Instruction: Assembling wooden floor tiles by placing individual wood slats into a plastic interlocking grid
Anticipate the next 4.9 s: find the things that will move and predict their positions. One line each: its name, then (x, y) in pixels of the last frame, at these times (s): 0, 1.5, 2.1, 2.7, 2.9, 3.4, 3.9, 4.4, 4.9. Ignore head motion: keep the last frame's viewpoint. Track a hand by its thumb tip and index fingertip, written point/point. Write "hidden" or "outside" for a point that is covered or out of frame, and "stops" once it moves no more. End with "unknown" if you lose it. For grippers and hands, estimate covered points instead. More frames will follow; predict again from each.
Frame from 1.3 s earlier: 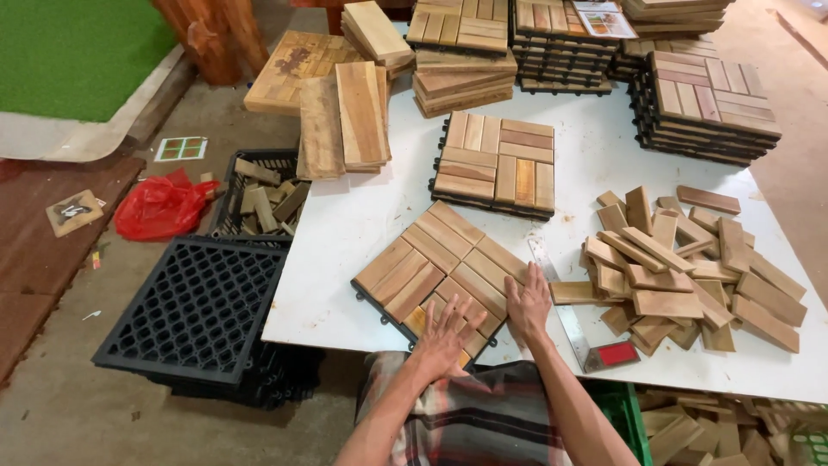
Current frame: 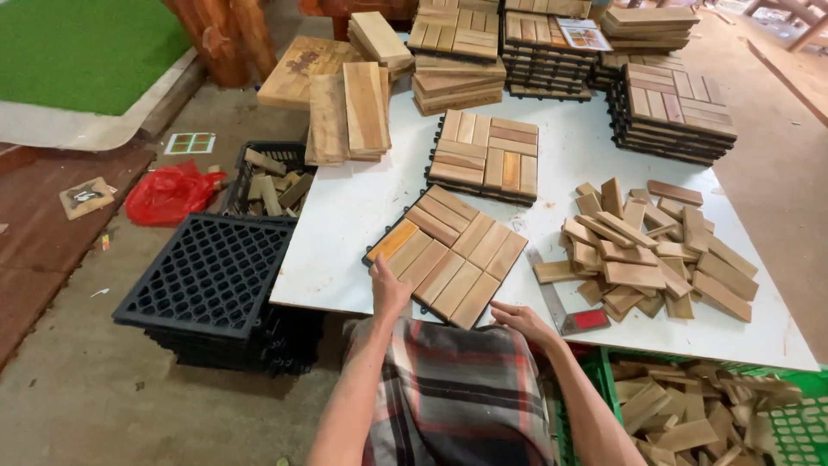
wooden deck tile with an orange corner slat: (448, 255) (448, 257) (463, 254) stops
bunch of three wooden slats: hidden (427, 285) (434, 287) (434, 276) (435, 280) (435, 280) (426, 266) (427, 264) (411, 279)
left hand: (407, 286)/(381, 256) (413, 288)/(396, 264) (425, 313)/(416, 281) (410, 292)/(416, 269) (414, 295)/(410, 270) (422, 294)/(416, 262) (407, 291)/(396, 268) (397, 288)/(388, 269) (392, 286)/(392, 274)
right hand: (491, 310)/(491, 302) (496, 276)/(522, 274) (457, 310)/(460, 291) (447, 291)/(456, 271) (444, 302)/(453, 269) (442, 303)/(450, 271) (431, 289)/(440, 257) (428, 285)/(440, 260) (405, 301)/(424, 284)

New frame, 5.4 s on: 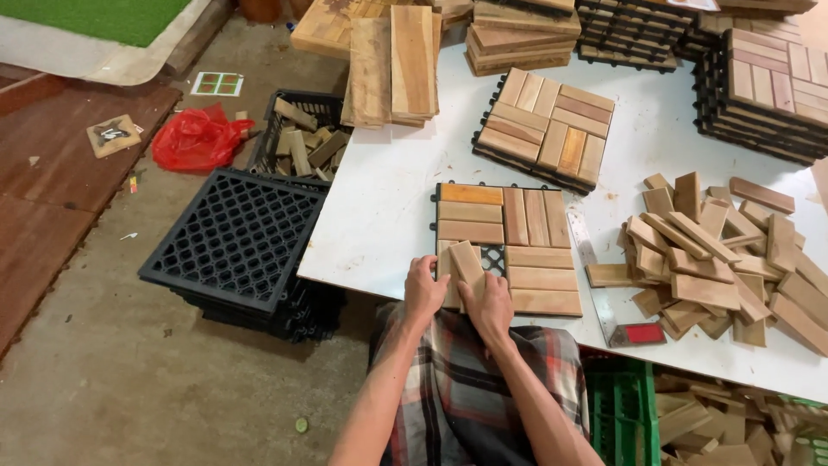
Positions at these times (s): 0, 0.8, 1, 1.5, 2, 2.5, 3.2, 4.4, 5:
bunch of three wooden slats: (462, 269) (470, 274) (469, 274) (470, 279) (475, 272) (476, 272) (474, 274) (475, 278) (476, 282)
left hand: (447, 278)/(436, 261) (442, 274)/(435, 263) (442, 274)/(436, 263) (443, 274)/(437, 267) (449, 277)/(441, 258) (444, 276)/(443, 262) (449, 281)/(445, 268) (491, 301)/(464, 253) (482, 270)/(465, 254)
right hand: (459, 287)/(483, 275) (484, 284)/(503, 261) (475, 264)/(487, 241) (469, 274)/(486, 249) (462, 313)/(473, 273) (474, 321)/(483, 293) (479, 324)/(487, 299) (481, 327)/(491, 302) (480, 328)/(490, 304)

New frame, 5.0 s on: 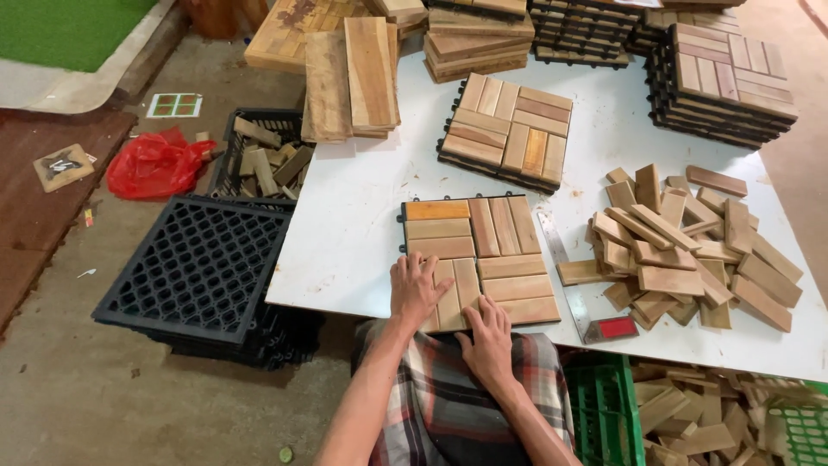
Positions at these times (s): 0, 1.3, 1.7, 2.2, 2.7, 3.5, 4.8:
left hand: (453, 279)/(436, 263) (431, 259)/(410, 242) (428, 256)/(411, 242) (421, 256)/(409, 243) (414, 258)/(407, 245) (434, 334)/(410, 275) (429, 329)/(402, 288)
right hand: (457, 337)/(465, 312) (461, 230)/(472, 222) (458, 233)/(466, 212) (470, 262)/(468, 226) (466, 258)/(471, 232) (535, 328)/(551, 297) (547, 287)/(549, 294)

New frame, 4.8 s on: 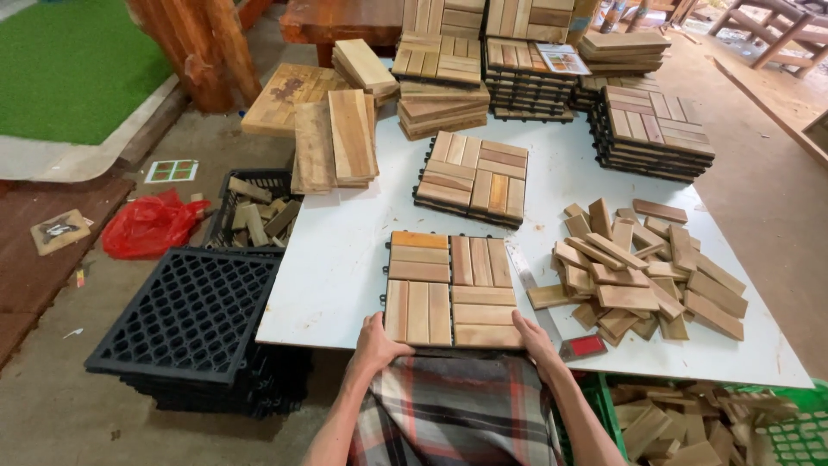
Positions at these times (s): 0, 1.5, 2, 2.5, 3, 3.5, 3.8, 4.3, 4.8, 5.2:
wooden deck tile with an orange corner slat: (452, 287) (479, 171) (475, 163) stops
short stack of wooden deck tiles: (475, 176) (475, 176) (468, 184) (471, 187) (471, 191) (471, 195) (471, 197) (472, 200) (472, 203) (469, 209)
left hand: (409, 355)/(383, 319) (437, 200)/(419, 180) (437, 193)/(419, 176) (437, 201)/(418, 186) (435, 191)/(416, 182) (438, 200)/(416, 182) (437, 201)/(415, 182) (440, 200)/(415, 183) (437, 202)/(418, 187) (436, 214)/(419, 195)
right hand: (514, 307)/(519, 316) (523, 189)/(525, 193) (493, 206)/(527, 186) (493, 207)/(524, 190) (501, 203)/(527, 187) (495, 212)/(528, 192) (497, 214)/(529, 193) stops

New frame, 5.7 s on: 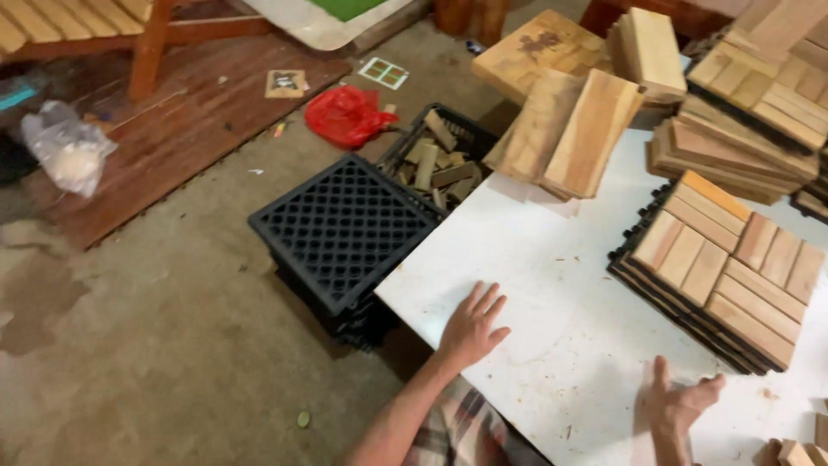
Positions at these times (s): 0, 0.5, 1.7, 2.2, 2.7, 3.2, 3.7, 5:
black plastic grid base: (343, 229) (353, 227) (532, 376) (547, 365) (592, 384) (592, 386) (594, 380) (617, 387)
metal try square with red handle: (711, 430) (711, 430) (711, 430) outside outside outside outside outside
left hand: (509, 330)/(504, 296) (351, 307)/(342, 271) (448, 352)/(451, 353) (489, 335)/(489, 340) (539, 340)/(530, 341) (535, 343)/(526, 321) (526, 406)/(531, 334) (533, 422)/(525, 371)
right hand: (723, 387)/(719, 392) (352, 338)/(359, 305) outside outside outside outside outside outside

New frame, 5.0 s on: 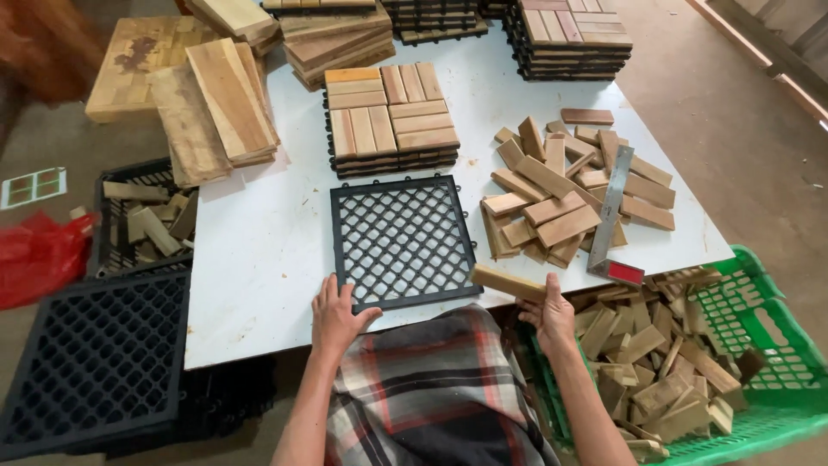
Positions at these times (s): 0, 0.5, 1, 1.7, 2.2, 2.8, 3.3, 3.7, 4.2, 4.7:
yellowish wooden slat: (510, 283) (445, 277) (375, 295) stops
light brown wooden slat: (568, 225) (568, 225) (568, 225) (568, 225) (568, 225) (570, 223) (388, 270) (385, 289) (385, 283) (376, 267)
left hand: (381, 310)/(352, 287) (375, 308)/(360, 299) (334, 313)/(335, 290) (362, 320)/(348, 287) (364, 306)/(359, 281) (368, 307)/(361, 282) (371, 295)/(364, 281) (351, 282)/(359, 279) (343, 282)/(353, 274) (336, 279)/(327, 267)
right hand: (551, 274)/(534, 289) (485, 248)/(476, 275) (394, 289)/(408, 272) (402, 313)/(401, 280) (399, 299)/(392, 270) (541, 222)/(574, 229) (410, 285)/(399, 269) (400, 304)/(400, 263) (406, 297)/(412, 258) (407, 275)/(412, 244)

